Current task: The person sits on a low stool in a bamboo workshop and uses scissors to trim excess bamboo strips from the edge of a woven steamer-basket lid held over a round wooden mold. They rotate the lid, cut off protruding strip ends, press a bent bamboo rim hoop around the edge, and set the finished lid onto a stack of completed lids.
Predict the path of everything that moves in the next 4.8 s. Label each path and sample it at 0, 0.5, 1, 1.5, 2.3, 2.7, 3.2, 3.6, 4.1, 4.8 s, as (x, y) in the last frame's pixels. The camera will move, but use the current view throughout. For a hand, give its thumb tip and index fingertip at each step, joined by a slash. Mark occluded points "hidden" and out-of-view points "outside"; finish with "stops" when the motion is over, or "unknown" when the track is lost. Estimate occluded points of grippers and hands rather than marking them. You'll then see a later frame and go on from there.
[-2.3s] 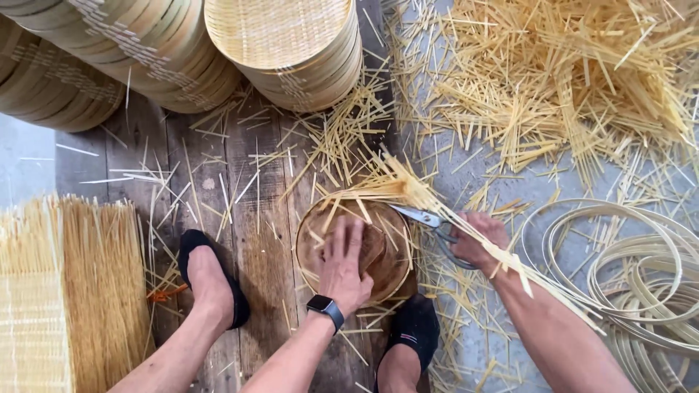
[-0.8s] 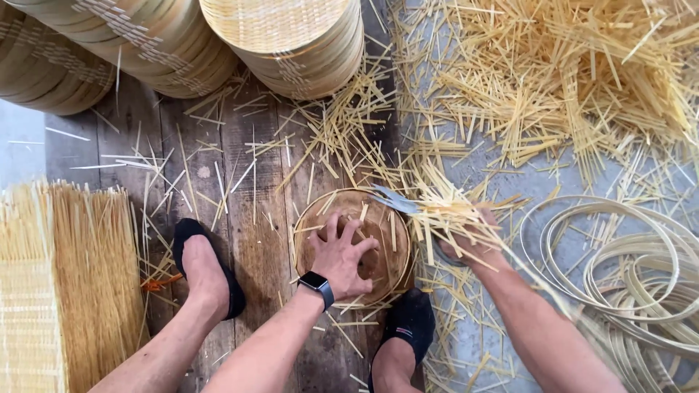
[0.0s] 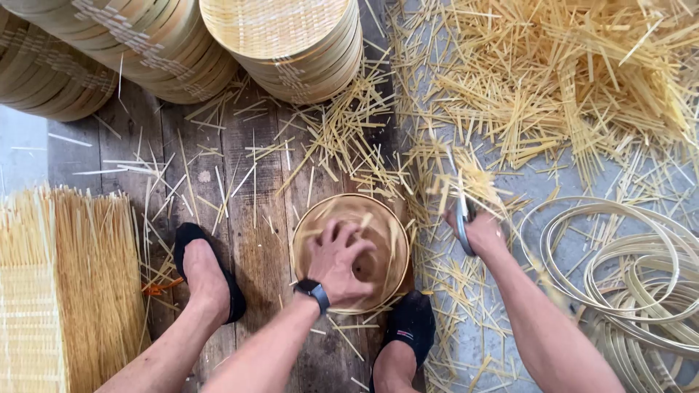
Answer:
metal scissors: (461, 205) (464, 227) stops
round wooden mold: (351, 253) (367, 259) (364, 263) (359, 261) (357, 257) (351, 253) (364, 235) (361, 243) (461, 256) (505, 254)
round woven bamboo lid: (351, 253) (366, 260) (363, 263) (359, 260) (357, 257) (352, 252) (355, 222) (348, 222) (330, 227) (352, 4)
left hand: (363, 299)/(376, 258) (359, 196)/(352, 200) (368, 203)/(355, 203) (310, 241)/(305, 241) (322, 283)/(328, 284) (336, 294)/(338, 288) (323, 246)/(323, 225) (310, 229)/(321, 216) (289, 266)/(271, 240) (314, 92)/(334, 92)
right hand: (445, 215)/(465, 222) (414, 240)/(420, 232) (410, 236)/(416, 238) (411, 262)/(413, 262) (407, 274)/(405, 276) (402, 274)/(403, 266) (352, 257)/(396, 207) (364, 262)/(398, 222) (495, 263)/(487, 240) (538, 265)/(532, 246)

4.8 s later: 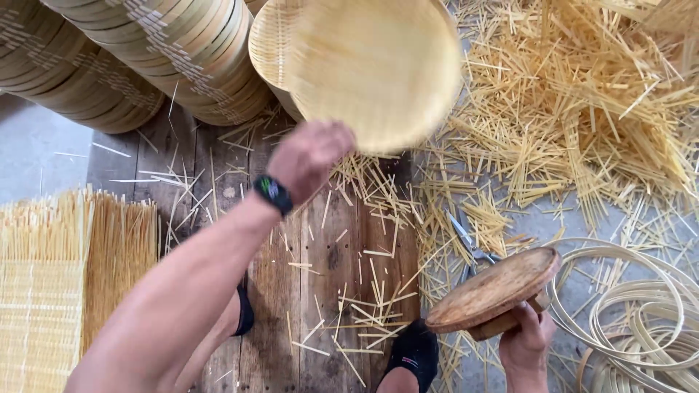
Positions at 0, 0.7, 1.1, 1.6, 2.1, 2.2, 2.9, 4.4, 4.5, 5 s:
round wooden mold: (494, 290) (467, 290) (356, 271) (347, 256) (346, 248) (346, 248) (346, 248) hidden hidden hidden
round woven bamboo lid: (374, 68) (301, 36) stops
woven bamboo mat with loose strip ends: (42, 311) (42, 311) (42, 311) (2, 325) (31, 269) (160, 212) (60, 294) (355, 252) stops
left hand: (334, 133)/(351, 135) (338, 116)/(328, 83) (310, 255)/(307, 245) (130, 265)/(70, 240) (146, 272)/(103, 235) (148, 299)/(117, 268) (105, 365)/(85, 329) (340, 277)/(309, 245) (336, 277)/(303, 246) (342, 276)/(309, 247)
right hand: (524, 305)/(519, 287) (500, 304)/(494, 284) (408, 276)/(398, 270) (392, 282)/(381, 288) (412, 277)/(401, 280) (420, 272)/(407, 275) (430, 281)/(421, 283) (442, 279)/(437, 274) (441, 280)/(436, 273) (397, 283)/(420, 257)

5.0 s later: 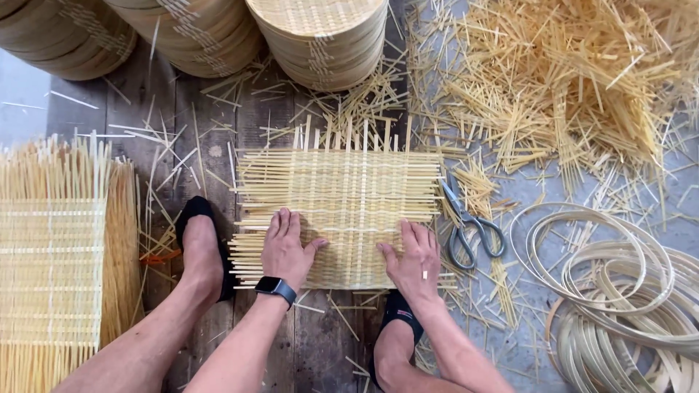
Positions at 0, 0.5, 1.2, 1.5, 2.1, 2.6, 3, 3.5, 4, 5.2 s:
bamboo rim hoop: (585, 257) (585, 257) (611, 257) (565, 194) (360, 353) outside (310, 267) (316, 260) (334, 227) (347, 222)
left hand: (326, 241)/(291, 211) (336, 268)/(354, 224) (347, 272)/(363, 222) (383, 242)/(361, 189) (322, 215)/(346, 203) (311, 196)/(324, 268) (250, 191)/(282, 198) (253, 176)/(255, 199) (285, 211)/(280, 203) (297, 216)/(291, 212)
right hand: (382, 246)/(405, 221) (381, 240)/(405, 214) (558, 281)/(561, 278) (559, 269)/(561, 257) (428, 278)/(448, 219) (334, 279)/(319, 273) (449, 167)/(417, 176) (437, 193)/(430, 228) (402, 218)/(406, 203) (408, 216)/(416, 208)

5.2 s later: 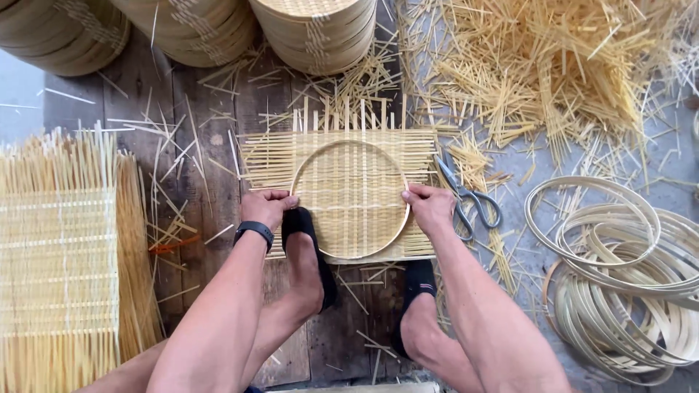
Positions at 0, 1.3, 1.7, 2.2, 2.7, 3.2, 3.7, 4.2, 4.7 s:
metal scissors: (463, 193) (463, 193) (463, 193) (463, 193) (463, 193) (463, 193) (463, 193) (463, 193) (448, 190)
woven bamboo mat with loose strip ends: (345, 194) (352, 188) (353, 188) (354, 203) (349, 208) (348, 203) (346, 207) (360, 159) (345, 188)
bamboo rim hoop: (349, 199) (356, 199) (358, 194) (355, 210) (349, 213) (347, 207) (345, 210) (361, 163) (347, 186)
left hand: (296, 199)/(289, 196) (347, 144)/(346, 142) (348, 151)/(350, 148) (358, 147)/(351, 154) (354, 141)/(344, 151) (352, 148)/(342, 157) (316, 153)/(305, 182) (366, 145)/(345, 137) (344, 220)/(347, 196)
right hand: (405, 194)/(412, 186) (320, 261)/(322, 215) (325, 253)/(324, 211) (373, 153)/(371, 150) (385, 159)/(389, 170) (388, 151)/(384, 166) (386, 150)/(386, 168) (568, 154)/(575, 162) (449, 229)/(467, 205)

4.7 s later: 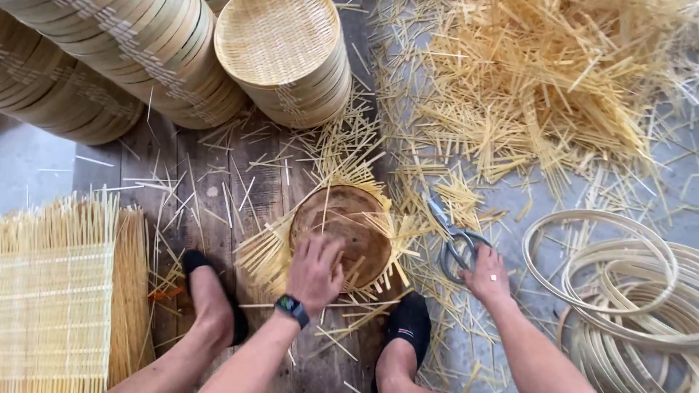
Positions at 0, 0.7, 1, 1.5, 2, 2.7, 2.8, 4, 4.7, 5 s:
metal scissors: (454, 233) (456, 298) (434, 270) (429, 261) (434, 251) (416, 230) (424, 239) (402, 234) (399, 269) (423, 258)
round wooden mold: (342, 237) (350, 251) (360, 249) (357, 250) (360, 255) (357, 256) (352, 256) (349, 264) (342, 261) (342, 260)
woven bamboo mat with loose strip ends: (339, 240) (350, 255) (359, 254) (357, 253) (360, 257) (356, 259) (352, 258) (344, 263) (336, 255) (337, 254)
bamboo rim hoop: (342, 237) (350, 251) (360, 249) (357, 250) (360, 255) (357, 256) (352, 256) (349, 264) (342, 261) (342, 260)
left hand: (340, 271)/(341, 248) (372, 274)/(360, 226) (381, 269)/(360, 224) (379, 266)/(356, 223) (374, 275)/(361, 225) (356, 287)/(370, 240) (369, 286)/(366, 228) (354, 304)/(370, 263) (357, 284)/(354, 233) (358, 277)/(351, 234)
right hand: (461, 273)/(479, 247) (446, 319)/(466, 312) (426, 290)/(455, 279) (434, 282)/(450, 281) (449, 264)/(457, 259) (425, 242)/(440, 234) (442, 250)/(449, 248) (410, 249)/(426, 230) (388, 280)/(404, 298) (415, 275)/(433, 268)

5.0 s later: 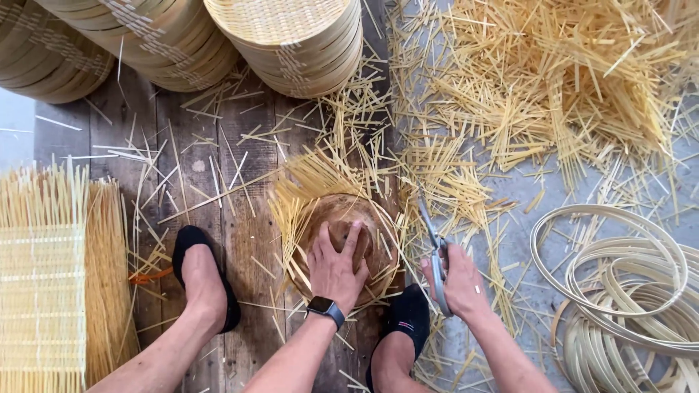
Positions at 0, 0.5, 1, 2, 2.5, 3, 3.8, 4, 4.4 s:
metal scissors: (436, 249) (423, 247) (427, 252) (435, 244) (428, 246) (411, 226) (421, 225) (409, 218) (410, 217)
round wooden mold: (346, 247) (346, 253) (353, 269) (356, 256) (350, 250) (351, 256) stops
woven bamboo mat with loose strip ends: (341, 240) (339, 243) (348, 259) (352, 249) (350, 246) (351, 251) stops
bamboo rim hoop: (346, 247) (346, 253) (353, 269) (356, 256) (350, 250) (351, 256) stops
left hand: (363, 264)/(357, 219) (281, 200)/(289, 204) (336, 226)/(326, 206) (377, 277)/(333, 234) (366, 272)/(338, 222) (364, 275)/(341, 221) (386, 281)/(361, 226) (380, 274)/(362, 233) (369, 293)/(371, 247)
right hand: (424, 264)/(443, 257) (434, 265)/(446, 254) (430, 273)/(451, 255) (457, 259)/(458, 255) (428, 265)/(452, 247) (418, 240)/(442, 227) (434, 234)/(450, 229) (420, 233)/(432, 216) (409, 232)/(433, 208)

